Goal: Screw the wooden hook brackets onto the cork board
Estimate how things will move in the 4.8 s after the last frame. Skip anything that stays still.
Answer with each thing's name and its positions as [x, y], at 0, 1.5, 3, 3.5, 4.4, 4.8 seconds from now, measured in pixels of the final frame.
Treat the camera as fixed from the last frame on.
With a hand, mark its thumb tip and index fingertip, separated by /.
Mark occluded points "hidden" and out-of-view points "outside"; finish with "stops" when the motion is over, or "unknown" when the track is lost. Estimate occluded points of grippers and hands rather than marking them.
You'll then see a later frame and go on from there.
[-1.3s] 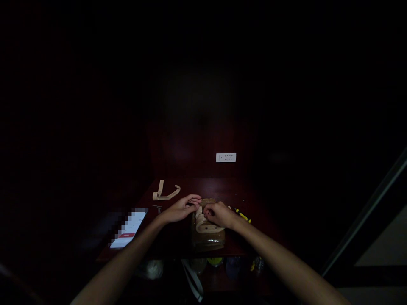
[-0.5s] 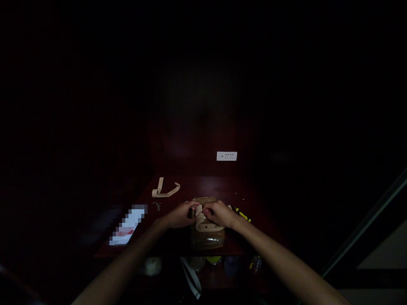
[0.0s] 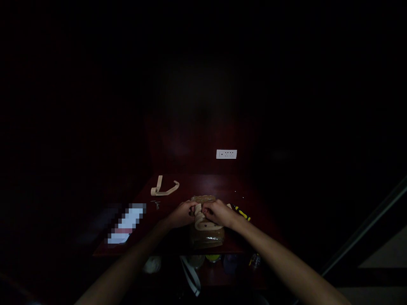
yellow and black screwdriver: [241, 212] [241, 212] [237, 189] [210, 199] [203, 199] [205, 199]
right hand: [207, 212]/[206, 216] [207, 214]/[206, 216] [242, 188]/[239, 187] [211, 199]/[210, 198] [205, 201]/[203, 200] [208, 198]/[205, 197]

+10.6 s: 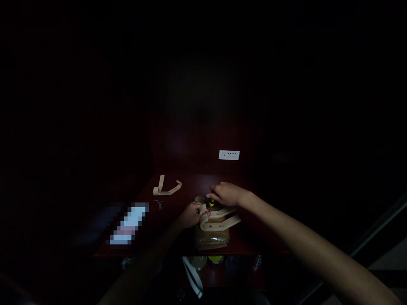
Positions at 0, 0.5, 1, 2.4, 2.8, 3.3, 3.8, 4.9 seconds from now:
right hand: [209, 196]/[214, 194] [209, 200]/[211, 195] stops

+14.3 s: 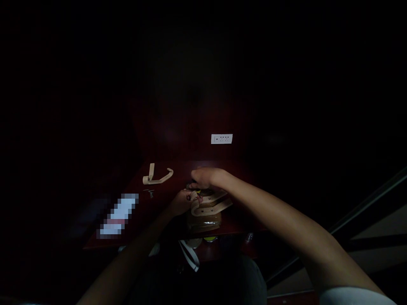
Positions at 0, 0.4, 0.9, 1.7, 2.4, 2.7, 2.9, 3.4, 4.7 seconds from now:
right hand: [191, 188]/[196, 183] [194, 186]/[194, 185] [198, 194]/[193, 186] [196, 189]/[205, 188] [194, 188]/[200, 183] [200, 191]/[194, 186] [196, 189]/[198, 184] [198, 188]/[200, 185] [199, 195]/[195, 188]

